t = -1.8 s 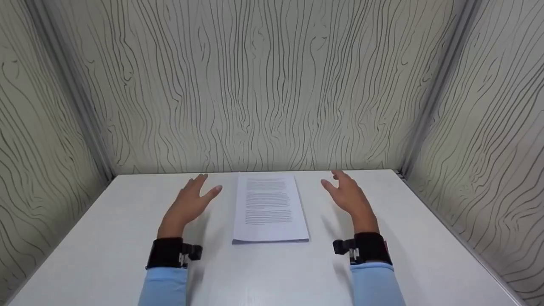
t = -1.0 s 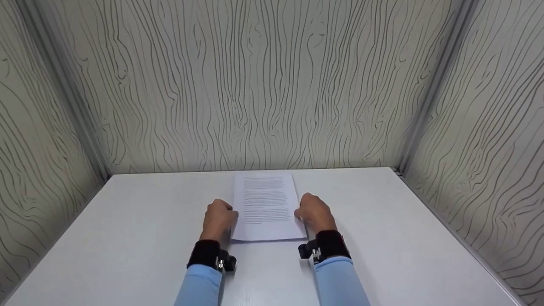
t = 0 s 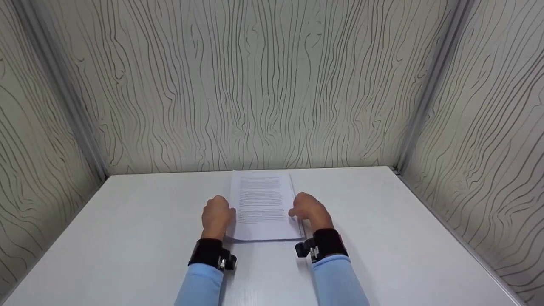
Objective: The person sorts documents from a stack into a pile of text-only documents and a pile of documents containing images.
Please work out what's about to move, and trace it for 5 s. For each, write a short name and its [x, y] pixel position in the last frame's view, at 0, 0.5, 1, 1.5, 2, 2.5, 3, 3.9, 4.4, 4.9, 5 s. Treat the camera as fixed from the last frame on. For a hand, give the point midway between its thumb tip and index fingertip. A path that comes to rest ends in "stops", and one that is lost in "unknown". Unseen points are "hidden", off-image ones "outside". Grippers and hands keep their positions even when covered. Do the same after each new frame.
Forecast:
text-only sheet: [261, 203] [260, 204] [261, 204] [257, 197] [248, 179] [221, 173] [205, 175] [252, 204] [256, 202] [248, 183] [244, 180]
left hand: [237, 218] [243, 208] [244, 201] [237, 206] [227, 196] [199, 193] [181, 197] [231, 217] [236, 215] [228, 202] [223, 197]
right hand: [300, 221] [293, 217] [292, 218] [293, 216] [289, 202] [261, 200] [244, 212] [290, 216] [296, 213] [285, 202] [281, 199]

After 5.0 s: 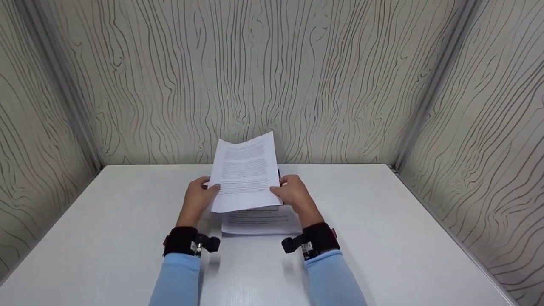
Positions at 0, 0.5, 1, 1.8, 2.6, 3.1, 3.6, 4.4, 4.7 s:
text-only sheet: [245, 173] [202, 163] [178, 190] [191, 198] [186, 200] stops
sheet with one photo and highlighted text: [259, 218] [259, 218] [259, 218] [259, 218] [259, 218] [259, 218] [259, 218] [259, 218] [265, 197]
left hand: [222, 190] [174, 179] [152, 202] [169, 207] [158, 210] [154, 199] [171, 171] [236, 207] [237, 210]
right hand: [281, 194] [241, 194] [214, 220] [229, 224] [223, 230] [223, 225] [281, 187] [308, 213] [306, 218]

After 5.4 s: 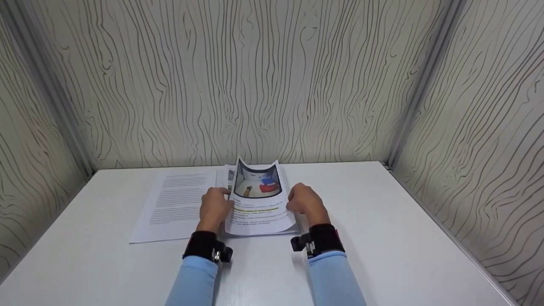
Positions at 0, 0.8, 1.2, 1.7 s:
sheet with one photo and highlighted text: [259, 199] [259, 200] [259, 195] [273, 175]
left hand: [238, 205] [237, 209] [237, 206] [253, 189]
right hand: [297, 213] [296, 213] [296, 208] [312, 189]

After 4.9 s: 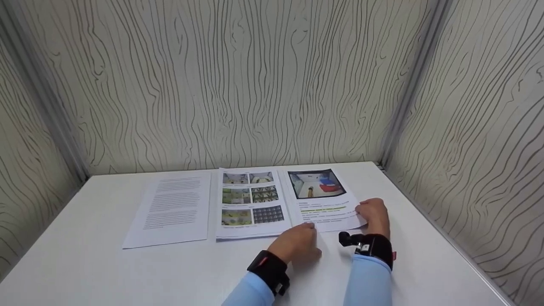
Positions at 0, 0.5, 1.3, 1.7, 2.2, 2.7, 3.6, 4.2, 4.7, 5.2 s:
left hand: [321, 257] [329, 243] [317, 207] [273, 189] [222, 204] [224, 215] [228, 216] [230, 211] [238, 210] [231, 212]
right hand: [366, 215] [370, 206] [361, 175] [331, 172] [298, 199] [294, 209] [291, 213] [289, 210] stops

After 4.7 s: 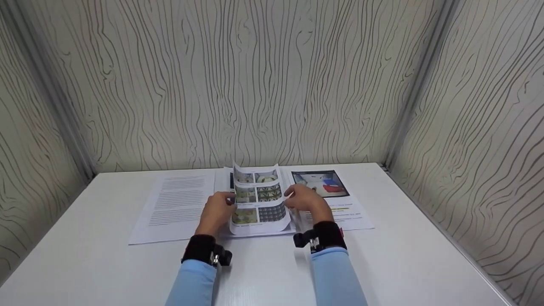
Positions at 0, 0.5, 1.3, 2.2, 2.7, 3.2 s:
sheet with six photos: [258, 201] [258, 199] [257, 193] [263, 178] [275, 179] [301, 172]
left hand: [242, 208] [235, 210] [235, 208] [241, 194] [256, 193] [283, 192]
right hand: [292, 207] [294, 208] [294, 207] [304, 194] [315, 193] [347, 187]

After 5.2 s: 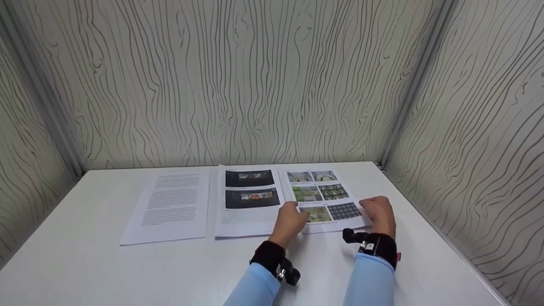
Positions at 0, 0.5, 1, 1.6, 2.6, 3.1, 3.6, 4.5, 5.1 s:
left hand: [309, 217] [308, 217] [311, 211] [292, 185] [231, 204] [226, 208] [224, 213] [224, 212] [234, 208]
right hand: [369, 210] [367, 212] [368, 210] [358, 175] [294, 194] [293, 206] [295, 215] [295, 216] [287, 208]

